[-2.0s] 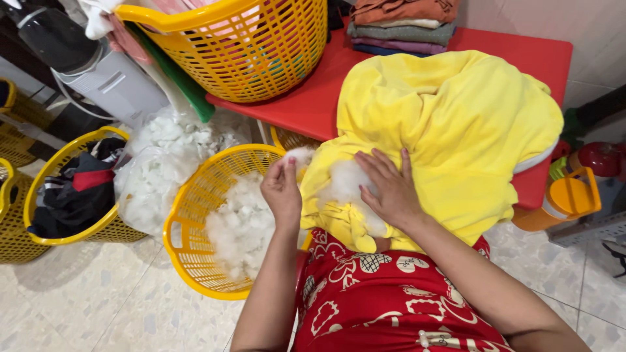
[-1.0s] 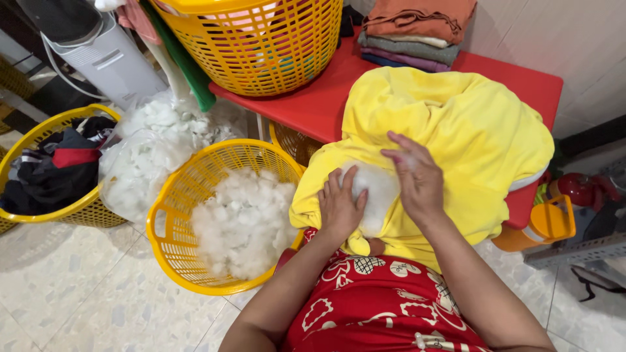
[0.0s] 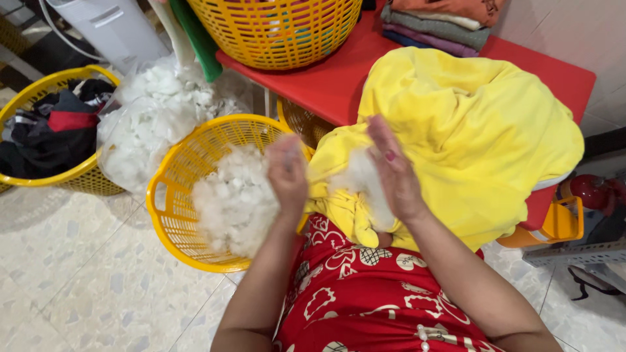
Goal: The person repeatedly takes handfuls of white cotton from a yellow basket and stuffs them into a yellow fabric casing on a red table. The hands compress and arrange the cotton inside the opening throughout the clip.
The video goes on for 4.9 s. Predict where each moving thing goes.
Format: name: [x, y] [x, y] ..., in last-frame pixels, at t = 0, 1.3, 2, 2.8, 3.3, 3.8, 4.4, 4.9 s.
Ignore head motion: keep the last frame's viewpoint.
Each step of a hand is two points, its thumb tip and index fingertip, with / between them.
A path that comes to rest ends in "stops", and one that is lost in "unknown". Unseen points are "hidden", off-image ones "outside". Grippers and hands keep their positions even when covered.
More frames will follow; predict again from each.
white cotton wad: [361, 179] [360, 170] [366, 163] [363, 165] [363, 165] [361, 167] [371, 177] [377, 172]
left hand: [295, 153]/[296, 141] [355, 177]/[345, 156] [287, 151]/[286, 152] [345, 175]/[340, 169] [298, 162]/[298, 158] [257, 185]/[242, 188] [330, 163]/[322, 141] [376, 184]/[367, 151]
right hand: [387, 155]/[379, 116] [360, 188]/[353, 150] [358, 184]/[355, 167] [358, 181]/[355, 163] [360, 181]/[357, 165] [362, 182]/[359, 164] [390, 164]/[397, 128] [381, 175]/[385, 161]

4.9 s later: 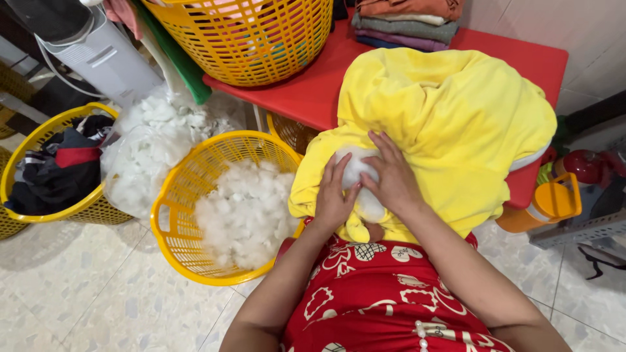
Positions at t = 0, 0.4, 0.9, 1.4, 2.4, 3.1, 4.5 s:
white cotton wad: [359, 174] [359, 175] [365, 175] [346, 174] [362, 175] [347, 183] [366, 177]
yellow fabric casing: [437, 140] [432, 140] [429, 143] [433, 139] [432, 145] [417, 144] [434, 139]
left hand: [360, 185]/[348, 155] [363, 186]/[350, 158] [370, 191]/[359, 160] [319, 163]/[319, 156] [352, 187]/[360, 174] [286, 166]/[290, 157] [382, 208]/[366, 162]
right hand: [363, 176]/[365, 163] [360, 173]/[360, 168] [387, 156]/[376, 141] [361, 185]/[349, 157] [403, 148]/[400, 143] [336, 193]/[329, 174] [381, 177]/[380, 172]

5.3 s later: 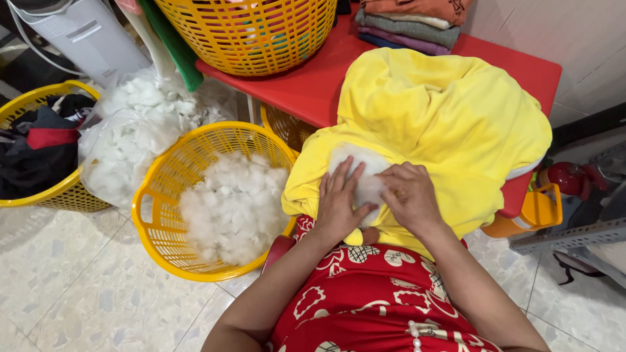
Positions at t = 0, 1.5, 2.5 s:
white cotton wad: [364, 176] [353, 184] [347, 178]
left hand: [375, 208]/[361, 163] [349, 180]/[352, 161] [325, 180]/[310, 152]
right hand: [381, 191]/[377, 180] [352, 189]/[347, 155] [350, 200]/[348, 154]

